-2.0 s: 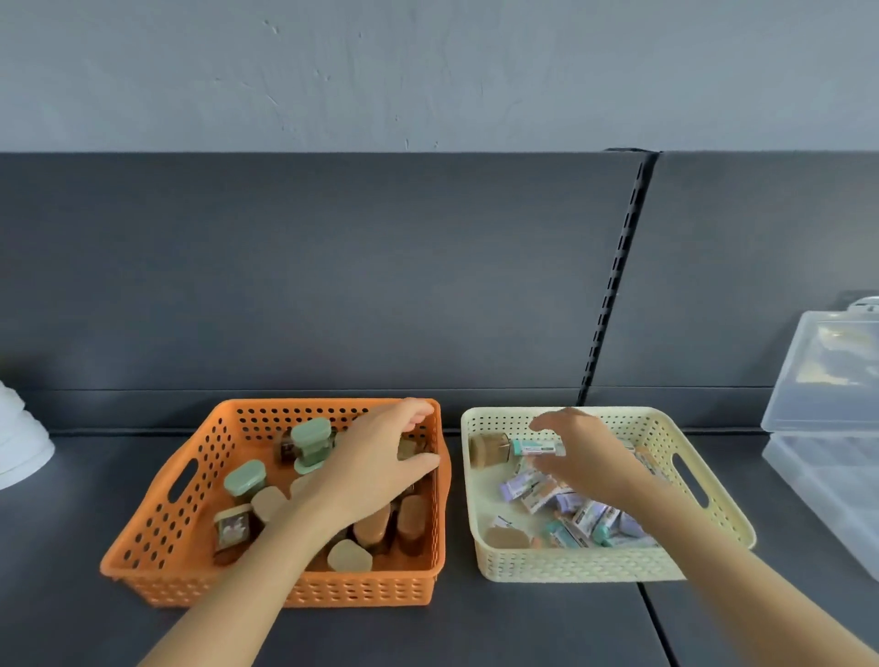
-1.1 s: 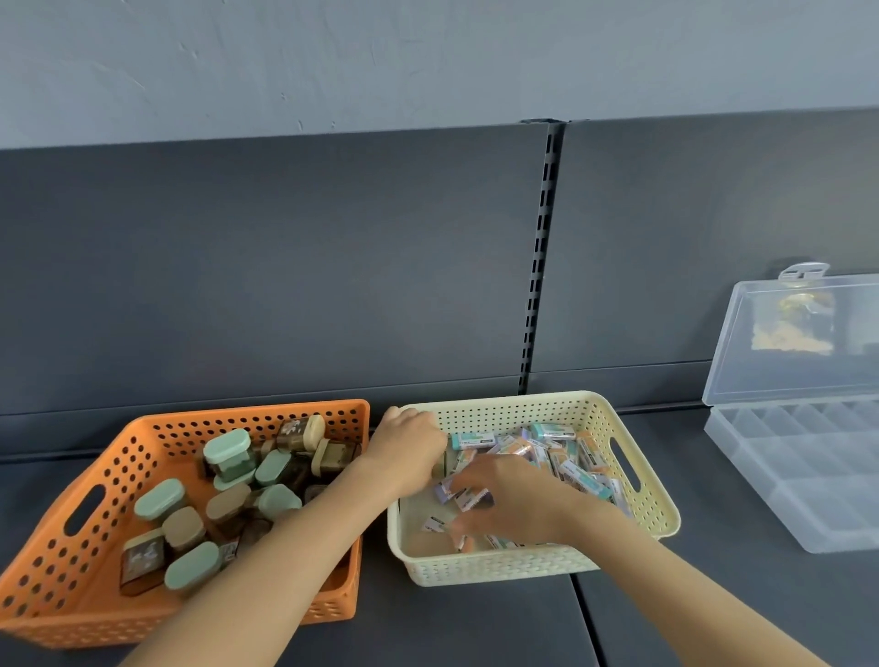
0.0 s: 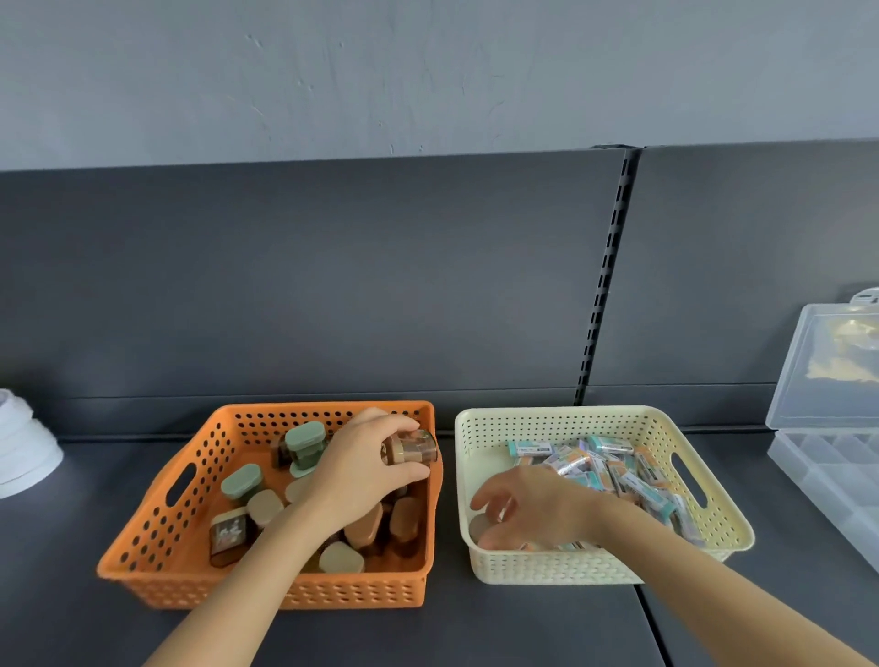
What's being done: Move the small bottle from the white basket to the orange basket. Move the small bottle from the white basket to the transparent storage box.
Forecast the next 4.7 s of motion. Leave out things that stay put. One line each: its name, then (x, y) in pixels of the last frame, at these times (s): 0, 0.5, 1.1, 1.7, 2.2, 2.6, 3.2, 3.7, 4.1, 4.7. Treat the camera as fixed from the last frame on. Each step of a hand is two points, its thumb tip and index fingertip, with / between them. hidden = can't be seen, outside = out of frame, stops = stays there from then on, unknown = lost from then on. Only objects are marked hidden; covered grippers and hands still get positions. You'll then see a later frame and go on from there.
small brown bottle with beige cap: (411, 448) (354, 453) (336, 462) (327, 469) stops
small brown bottle with beige cap: (488, 528) (486, 437) (396, 455) stops
white perforated basket: (595, 495) (595, 495) (595, 495) (595, 495) (595, 495) (621, 509) (632, 519) (677, 529) (755, 538) (791, 536)
left hand: (428, 458)/(421, 412) (375, 461)/(368, 427) (354, 467)/(341, 425) (495, 453)/(492, 414) (536, 476)/(523, 432) (531, 497)/(505, 445) (545, 497)/(519, 462) (599, 507)/(569, 475) (648, 510)/(609, 479) (700, 507)/(679, 491)
right hand: (477, 535)/(465, 503) (485, 431)/(472, 411) (392, 456)/(387, 432) (574, 495)/(576, 461) (622, 518)/(614, 493) (648, 530)/(635, 484) (677, 533)/(652, 500) (746, 517)/(709, 491) (852, 528)/(807, 503) outside

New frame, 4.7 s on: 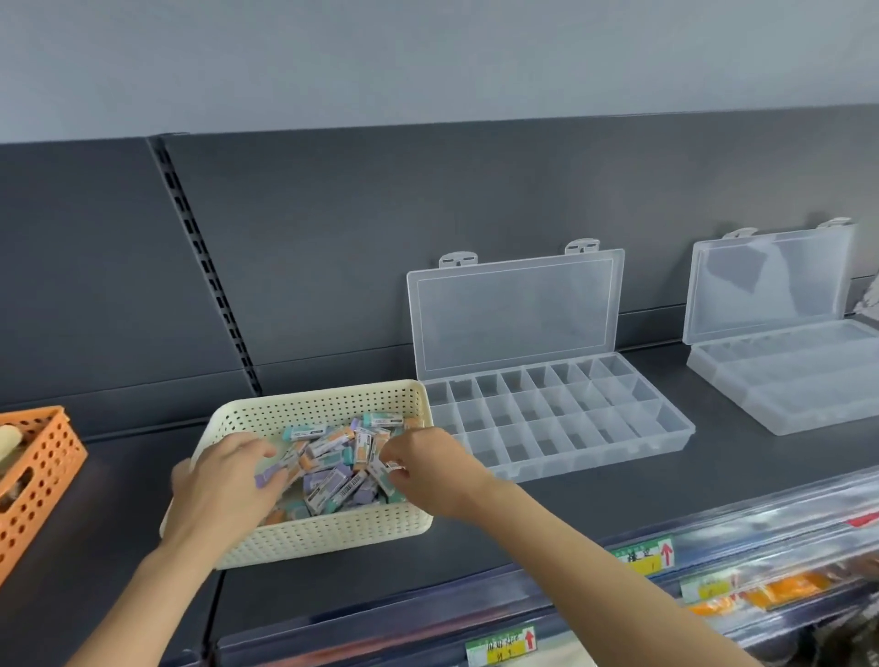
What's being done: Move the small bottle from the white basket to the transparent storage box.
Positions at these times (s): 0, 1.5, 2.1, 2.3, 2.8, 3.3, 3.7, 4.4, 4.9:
white perforated basket: (309, 473) (306, 451) stops
orange and purple small packs: hidden hidden (331, 482) (321, 472) (318, 437) (406, 360) (435, 366) (438, 389) (436, 392)
teal and orange small packs: hidden hidden (378, 442) (375, 444) (370, 437) (460, 356) (470, 363) (471, 377) (467, 380)
left hand: (282, 461)/(277, 450) (348, 464)/(345, 455) (337, 497)/(341, 469) (331, 491)/(327, 465) (329, 454)/(328, 435) (415, 364)/(418, 348) (435, 370)/(441, 361) (446, 388)/(435, 374) (422, 389)/(422, 369)
right hand: (401, 463)/(397, 480) (381, 416)/(372, 414) (375, 436)/(382, 439) (368, 458)/(375, 443) (373, 448)/(362, 429) (460, 356)/(454, 341) (469, 365)/(463, 350) (470, 376)/(466, 367) (464, 378)/(461, 370)

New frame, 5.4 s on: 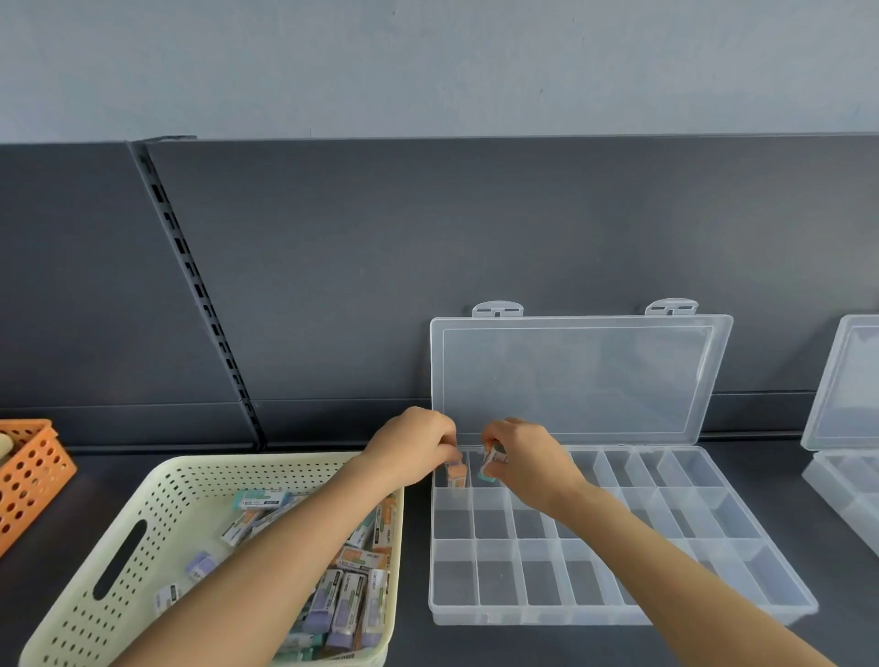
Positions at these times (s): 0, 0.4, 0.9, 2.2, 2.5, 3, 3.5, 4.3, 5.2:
orange and teal small packs: hidden hidden hidden hidden hidden hidden (275, 526) (282, 539) (221, 525)
purple and orange small packs: hidden hidden hidden hidden hidden hidden hidden (335, 528) (278, 601)
left hand: (461, 445)/(453, 449) (461, 464)/(461, 456) (456, 450)/(450, 442) (435, 453)/(433, 411) (373, 473)/(369, 433) (284, 557)/(298, 505) (261, 526)/(286, 504) (277, 549)/(290, 523) (227, 546)/(234, 519)
right hand: (492, 455)/(488, 445) (487, 461)/(480, 441) (479, 451)/(477, 439) (479, 446)/(475, 422) (441, 446)/(435, 419) (333, 512)/(331, 486) (317, 533)/(314, 522) (339, 505)/(334, 492) (278, 580)/(280, 582)

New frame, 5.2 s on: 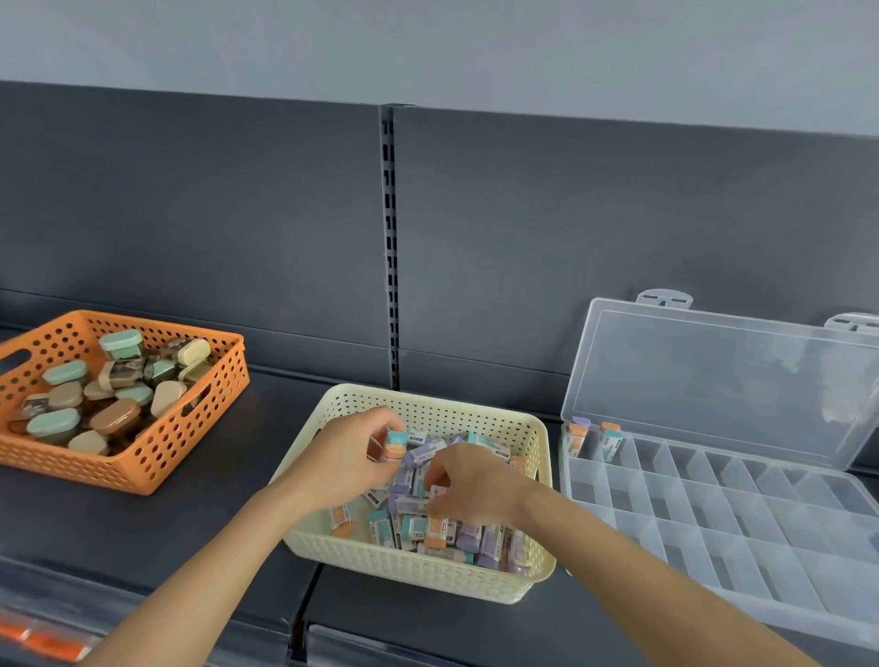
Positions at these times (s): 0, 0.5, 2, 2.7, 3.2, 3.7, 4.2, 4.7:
orange and teal small packs: (394, 446) (411, 414) (653, 444) (647, 452) stops
purple and orange small packs: (437, 520) (435, 494) (696, 451) (682, 456) (686, 461) (684, 462) (679, 456) (679, 456)
left hand: (395, 465)/(404, 442) (415, 433)/(418, 413) (657, 446)/(658, 435) (658, 442)/(654, 425) (652, 435)/(648, 410) (622, 429)/(618, 407) (597, 422)/(596, 413) (494, 434)/(499, 409)
right hand: (437, 502)/(439, 504) (446, 489)/(432, 478) (725, 439)/(697, 438) (690, 441)/(679, 439) (688, 448)/(693, 451) (689, 452)/(685, 442) (677, 444)/(671, 417) (549, 443)/(534, 420)

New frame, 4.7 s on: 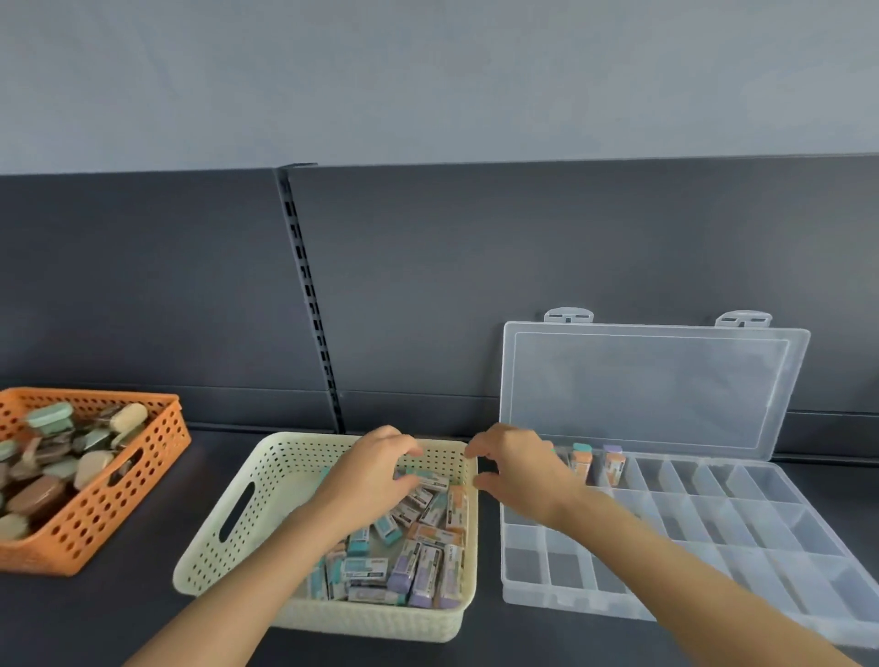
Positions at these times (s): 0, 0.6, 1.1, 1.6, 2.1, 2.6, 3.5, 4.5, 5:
purple and teal small packs: hidden (357, 494) (348, 489) (356, 495) (355, 492) (351, 486) (509, 439) (657, 462) (653, 470)
teal small packs: hidden hidden (385, 507) (401, 483) (402, 489) (389, 494) (586, 441) (694, 467) (688, 471)
left hand: (421, 466)/(427, 440) (350, 504)/(354, 490) (347, 490)/(342, 468) (360, 505)/(359, 475) (361, 500)/(362, 476) (347, 494)/(361, 479) (514, 438)/(515, 426) (653, 456)/(657, 445) (650, 455)/(649, 437)
right hand: (474, 468)/(462, 447) (390, 505)/(394, 504) (387, 490)/(391, 492) (424, 482)/(415, 474) (419, 490)/(410, 478) (403, 496)/(401, 480) (583, 442)/(582, 418) (690, 458)/(679, 444) (688, 463)/(671, 439)

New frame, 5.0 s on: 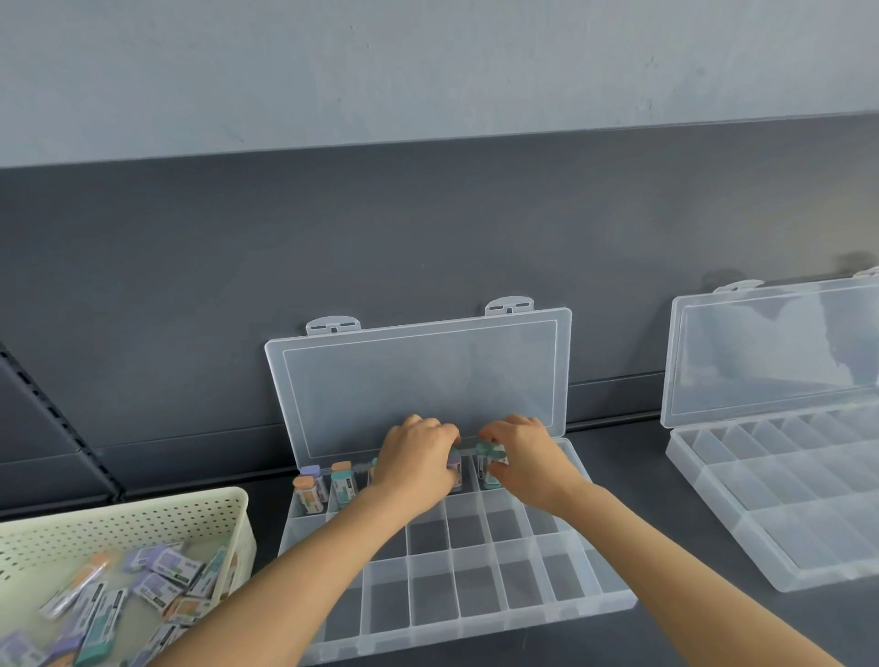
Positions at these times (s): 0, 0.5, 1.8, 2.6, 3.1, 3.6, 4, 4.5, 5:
purple and teal small packs: (455, 470) (450, 467) (434, 473) (434, 473) (434, 473) (434, 473) (434, 473) (434, 473) hidden
teal and orange small packs: hidden hidden hidden outside (67, 575) (88, 572) (79, 575) (82, 541) (255, 493)
purple small packs: hidden hidden hidden (147, 665) (144, 570) (146, 580) (141, 581) (150, 523) (329, 479)
left hand: (452, 455)/(454, 434) (451, 460)/(449, 430) (69, 621)/(96, 549) outside/(96, 666) (55, 582)/(67, 571) (83, 593)/(90, 553) (84, 589)/(92, 556) (100, 559)/(91, 531) (267, 485)/(282, 451)
right hand: (489, 455)/(477, 431) (487, 457)/(478, 439) (175, 545)/(174, 514) outside/(179, 643) (158, 557)/(150, 552) (168, 578)/(162, 579) (131, 597)/(150, 574) (136, 536)/(144, 510) (320, 477)/(321, 455)

